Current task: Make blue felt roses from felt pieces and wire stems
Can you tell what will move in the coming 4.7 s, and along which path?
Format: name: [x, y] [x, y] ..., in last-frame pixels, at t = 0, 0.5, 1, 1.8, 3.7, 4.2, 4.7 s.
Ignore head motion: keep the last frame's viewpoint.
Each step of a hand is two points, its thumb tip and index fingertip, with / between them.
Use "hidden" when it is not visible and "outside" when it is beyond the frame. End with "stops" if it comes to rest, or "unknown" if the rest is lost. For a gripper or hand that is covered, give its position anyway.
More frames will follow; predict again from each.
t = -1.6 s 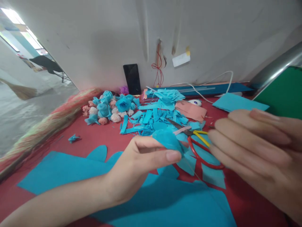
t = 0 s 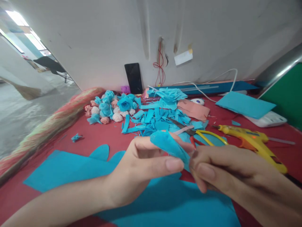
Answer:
blue felt rose: [169, 144] [169, 147] [175, 158] [177, 161] [169, 158] [170, 163] [173, 175]
left hand: [183, 165]/[190, 156] [186, 163]/[189, 164] [188, 174]/[199, 166] [186, 172]/[204, 163] [192, 178]/[198, 167] [191, 183]/[184, 173] [187, 186]/[177, 175]
right hand: [188, 163]/[211, 197] [205, 163]/[199, 159] [203, 165]/[199, 163] [205, 167]/[197, 161] unknown

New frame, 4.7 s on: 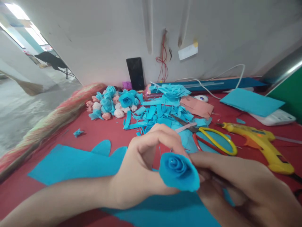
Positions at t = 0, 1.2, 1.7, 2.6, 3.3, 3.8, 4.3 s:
blue felt rose: [178, 171] [205, 163] [183, 156] [168, 168] stops
left hand: [194, 182]/[184, 170] [188, 155]/[196, 133] [173, 140]/[179, 137] [166, 122]/[160, 137] [176, 132]/[172, 137] [175, 123]/[172, 117] [169, 124]/[168, 116]

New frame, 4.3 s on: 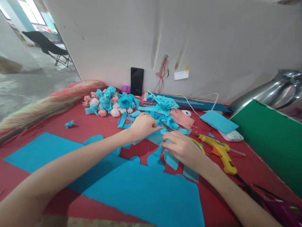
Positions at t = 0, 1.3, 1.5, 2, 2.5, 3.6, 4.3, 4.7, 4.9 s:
blue felt rose: [155, 158] [194, 144] [195, 149] [194, 152] [191, 147] [186, 141] [154, 143] [154, 146] [153, 158]
left hand: [159, 128]/[160, 122] [189, 139]/[193, 137] [189, 140]/[194, 142] [189, 143]/[194, 142] [187, 145]/[195, 133] [151, 133]/[151, 137] [136, 158]/[136, 162] [135, 155]/[136, 158] [134, 155]/[136, 158]

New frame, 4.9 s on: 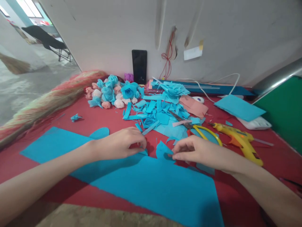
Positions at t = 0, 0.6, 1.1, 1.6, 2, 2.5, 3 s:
blue felt rose: [163, 151] [179, 136] [178, 148] [222, 124] [224, 123] [223, 124] [210, 139]
long blue felt sheet: [128, 175] [128, 175] [128, 175] [125, 169] [125, 162] [121, 166] [120, 167]
blue felt petal: [143, 152] [145, 146] [180, 170] [216, 144] [217, 141] [217, 143] [221, 164]
left hand: [142, 149]/[144, 152] [144, 138]/[142, 140] [171, 162]/[177, 145] [182, 179]/[189, 171] [191, 211]/[194, 202] [186, 225]/[188, 225] outside/[188, 223]
right hand: [172, 156]/[174, 162] [187, 149]/[193, 156] [187, 163]/[186, 165] [223, 142]/[228, 137] [225, 139]/[226, 136] [224, 140]/[225, 136] [218, 156]/[217, 151]

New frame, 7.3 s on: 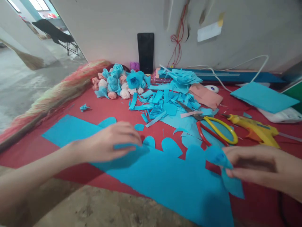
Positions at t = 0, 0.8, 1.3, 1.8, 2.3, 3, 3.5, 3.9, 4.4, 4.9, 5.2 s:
blue felt rose: [216, 156] [194, 167] [203, 114] [259, 42] hidden hidden hidden hidden hidden hidden hidden
long blue felt sheet: [146, 169] [133, 162] [117, 163] [96, 160] stops
blue felt petal: [233, 184] [214, 192] [200, 141] [210, 90] hidden hidden hidden hidden hidden hidden hidden
left hand: [137, 152]/[145, 151] [152, 209]/[152, 203] [163, 177]/[158, 172] [207, 102]/[207, 93] unknown
right hand: [222, 166]/[221, 160] [203, 181]/[208, 183] [203, 132]/[204, 128] [222, 89]/[221, 87] unknown

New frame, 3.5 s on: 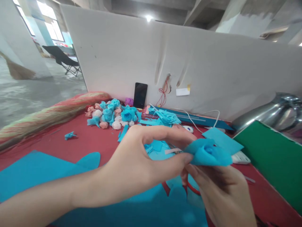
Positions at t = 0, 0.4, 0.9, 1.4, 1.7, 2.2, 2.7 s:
blue felt rose: [210, 154] [211, 153] [215, 158] [214, 157] [213, 155] [212, 155] [209, 152]
blue felt petal: [193, 151] [194, 152] [203, 161] [205, 160] stops
left hand: [191, 157]/[209, 151] [184, 154]/[198, 141] [202, 173]/[205, 145] [192, 176]/[202, 150] [200, 176]/[202, 158] [208, 174]/[207, 175] [210, 172]/[207, 171]
right hand: [181, 166]/[182, 160] [187, 166]/[186, 166] [194, 164]/[179, 155] [187, 172]/[187, 168] [192, 169]/[189, 173] [194, 171]/[194, 163] [196, 171]/[191, 174]

